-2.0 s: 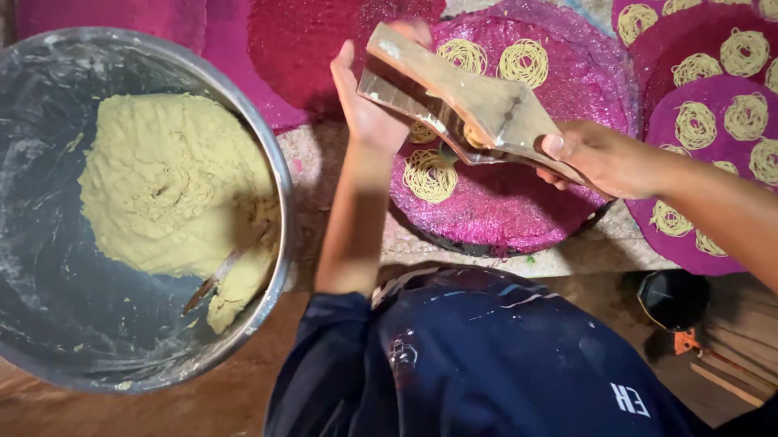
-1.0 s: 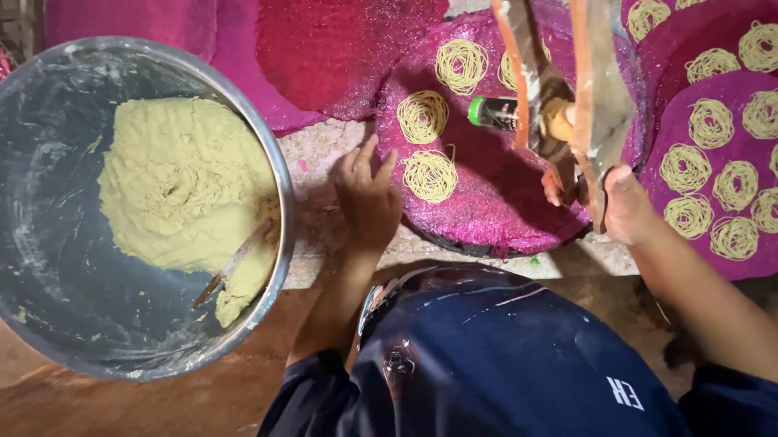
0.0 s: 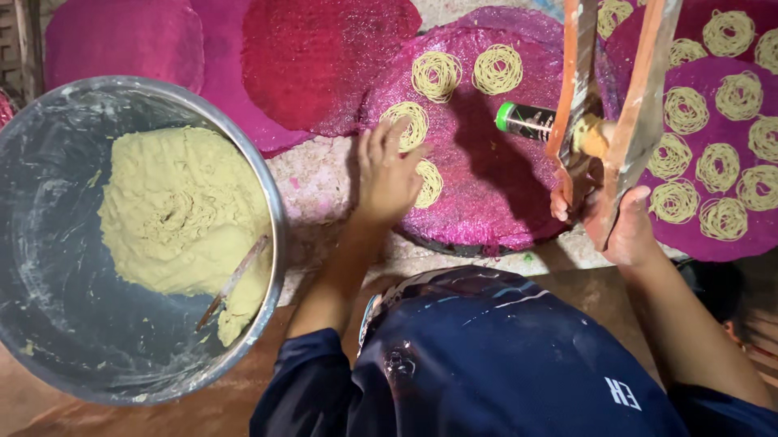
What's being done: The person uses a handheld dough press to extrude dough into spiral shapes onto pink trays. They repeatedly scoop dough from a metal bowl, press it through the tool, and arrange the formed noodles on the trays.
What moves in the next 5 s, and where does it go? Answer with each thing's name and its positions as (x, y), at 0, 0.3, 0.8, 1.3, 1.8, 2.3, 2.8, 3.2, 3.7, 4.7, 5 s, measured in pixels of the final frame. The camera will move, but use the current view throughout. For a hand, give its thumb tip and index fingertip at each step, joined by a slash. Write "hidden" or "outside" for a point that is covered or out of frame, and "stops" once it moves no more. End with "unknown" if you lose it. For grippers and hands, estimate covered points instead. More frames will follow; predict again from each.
wooden dough press: (596, 136) (570, 136) (501, 114) (567, 118) (587, 138) (449, 166) (423, 171) (415, 164) (428, 161) (461, 119) (479, 139)
yellow noodle spiral: (428, 185) (428, 185) (428, 185) (433, 189) (410, 179) hidden hidden hidden hidden hidden hidden
left hand: (408, 172)/(421, 152) (418, 143)/(415, 92) (373, 43)/(426, 46) (430, 207)/(419, 184) (398, 191)/(396, 176) (297, 170)/(346, 106) (303, 135)/(328, 140) (285, 123)/(312, 133) (292, 116)/(323, 125) (396, 203)/(391, 179) (374, 86)/(395, 66)
right hand: (653, 191)/(564, 177) (616, 185)/(552, 187) (588, 128)/(573, 182) (649, 154)/(547, 161) (670, 184)/(558, 174) (545, 178)/(521, 216) (473, 170)/(489, 197) (471, 163)/(493, 192) (480, 158)/(510, 193) (519, 135)/(526, 165) (540, 138)/(546, 183)

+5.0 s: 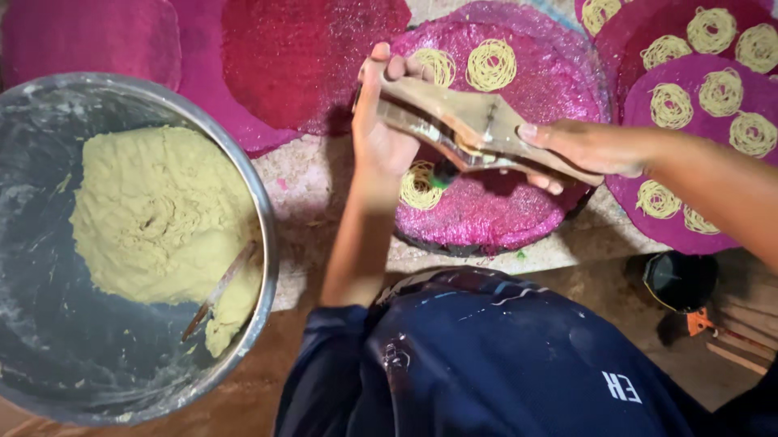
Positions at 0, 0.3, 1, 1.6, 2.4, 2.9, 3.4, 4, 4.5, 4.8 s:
wooden dough press: (472, 131) (472, 99) (486, 73) (495, 61) (524, 46) (483, 384) (294, 387) (14, 418) stops
flat wooden spatula: (220, 290) (220, 290) (220, 290) (220, 290) (220, 290) (220, 290) (220, 290) (197, 311) (226, 264) (250, 284)
left hand: (364, 77)/(384, 56) (372, 42)/(390, 57) (387, 19)/(400, 37) (409, 3)/(431, 8) (442, 146)/(439, 92) (476, 392)/(491, 346) (253, 404)/(247, 361) (80, 407)/(41, 406) (64, 394)/outside (57, 392)/outside
right hand: (533, 128)/(539, 174) (524, 106)/(534, 142) (543, 80)/(548, 110) (555, 70)/(559, 103) (580, 78)/(568, 106) (580, 412)/(554, 310) (465, 429)/(450, 383) (209, 290)/(183, 289) (241, 253)/(234, 256) (264, 296)/(234, 293)

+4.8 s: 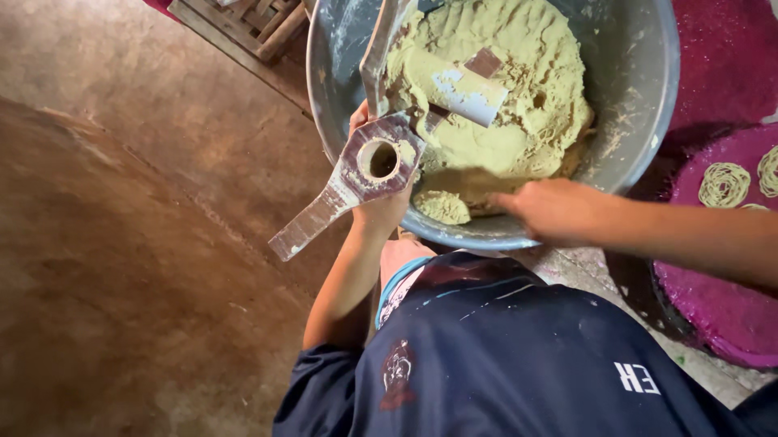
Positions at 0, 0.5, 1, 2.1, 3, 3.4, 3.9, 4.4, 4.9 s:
wooden dough press: (384, 131) (403, 124) (472, 165) (477, 151) (448, 80) (477, 96) (439, 107) (573, 174) (777, 298)
flat wooden spatula: (492, 204) (551, 210) (581, 155) (585, 160) (513, 149) (563, 88) (508, 119) (510, 129) (513, 141)
left hand: (420, 145)/(387, 102) (432, 153)/(400, 92) (499, 189)/(497, 139) (493, 164)/(496, 102) (456, 109)/(458, 71) (483, 130)/(472, 31) (455, 144)/(420, 41) (505, 230)/(539, 197) (713, 327)/(743, 287)
right hand: (529, 225)/(495, 200) (588, 221)/(553, 202) (553, 182)/(552, 175) (559, 174)/(556, 162) (539, 165)/(527, 128) (584, 107)/(578, 73) (554, 140)/(532, 114) (760, 152)/(682, 56) outside

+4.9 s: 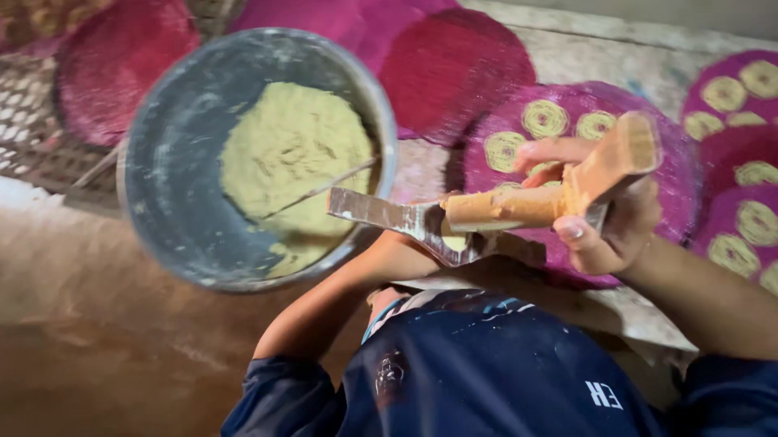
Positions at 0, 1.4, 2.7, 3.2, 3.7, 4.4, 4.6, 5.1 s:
wooden dough press: (480, 221) (528, 247) (539, 211) (514, 189) (503, 177) (524, 180) (523, 162) (536, 160)
left hand: (481, 263)/(486, 220) (537, 285)/(550, 261) (444, 122)/(500, 104) (433, 136)/(442, 122) (420, 117)/(438, 112) (441, 118)/(456, 111) (443, 100)/(465, 94) (463, 222)/(472, 192)
right hand: (568, 212)/(599, 144) (565, 297)/(555, 212) (598, 254)/(555, 259) (569, 211)/(559, 256) (555, 199)/(554, 237) (568, 200)/(577, 243) (573, 186)/(572, 218) (571, 188)/(559, 210)

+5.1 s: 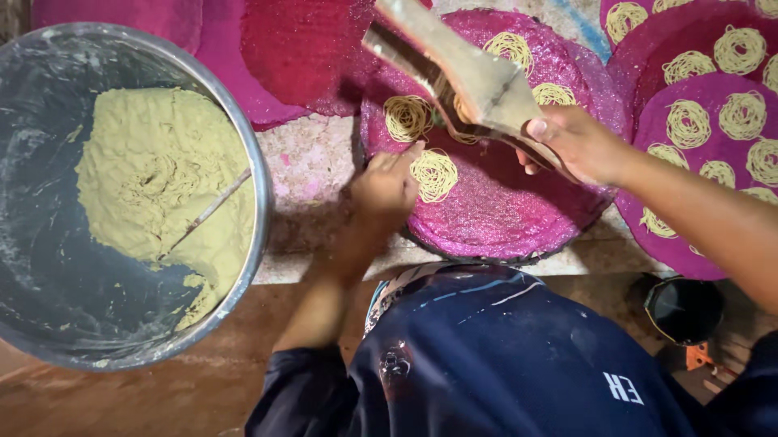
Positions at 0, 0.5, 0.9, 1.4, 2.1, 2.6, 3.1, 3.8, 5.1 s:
wooden dough press: (480, 91) (538, 80) (587, 78) (586, 101) (445, 148) (456, 132) (454, 118) (473, 106) (492, 133)
yellow noodle spiral: (433, 175) (353, 177) hidden hidden hidden hidden hidden hidden hidden
left hand: (413, 179)/(415, 143) (338, 196)/(340, 182) (408, 187)/(415, 156) (426, 119)/(434, 77) (312, 96)/(343, 106) (308, 86)/(340, 97) (310, 69)/(343, 79) (418, 176)/(406, 150) (365, 74)/(396, 95)
right hand: (527, 123)/(516, 146) (610, 132)/(541, 147) (665, 141)/(567, 129) (648, 157)/(563, 160) (493, 148)/(508, 174) (497, 136)/(521, 164) (505, 125)/(526, 155) (528, 123)/(531, 150) (545, 136)/(576, 180)

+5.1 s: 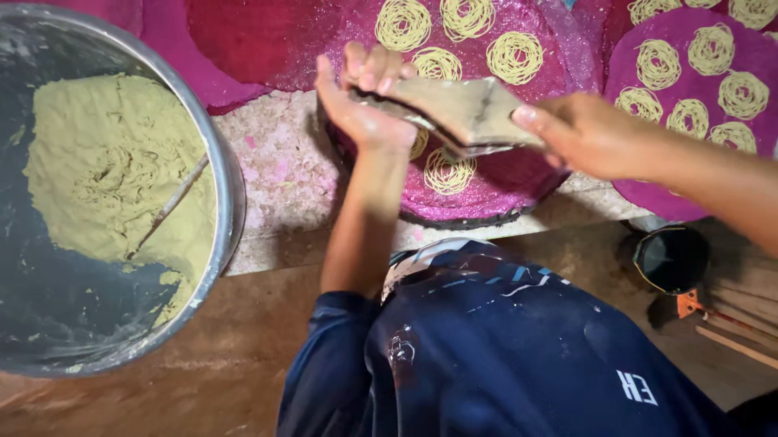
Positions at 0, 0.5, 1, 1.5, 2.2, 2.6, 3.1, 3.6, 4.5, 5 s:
wooden dough press: (464, 117) (468, 103) (472, 94) (369, 284) (165, 364) outside outside outside (73, 333) outside
flat wooden spatula: (171, 205) (171, 205) (171, 205) (171, 205) (171, 205) (161, 190) (150, 227) (204, 231) (147, 186) (109, 240)
left hand: (321, 61)/(357, 82) (339, 56)/(374, 61) (425, 179)/(425, 135) (429, 277)/(426, 271) (190, 383)/(208, 360) (64, 347)/(48, 352) (6, 399)/outside (3, 373)/outside (114, 309)/(9, 301) (42, 297)/outside
right hand: (520, 116)/(556, 160) (534, 107)/(540, 139) (536, 107)/(534, 132) (488, 316)/(458, 182) (201, 275)/(161, 268) (162, 234)/(138, 217) (127, 248)/(115, 242) (183, 263)/(176, 271) (71, 323)/(64, 318) (133, 290)/(39, 308)

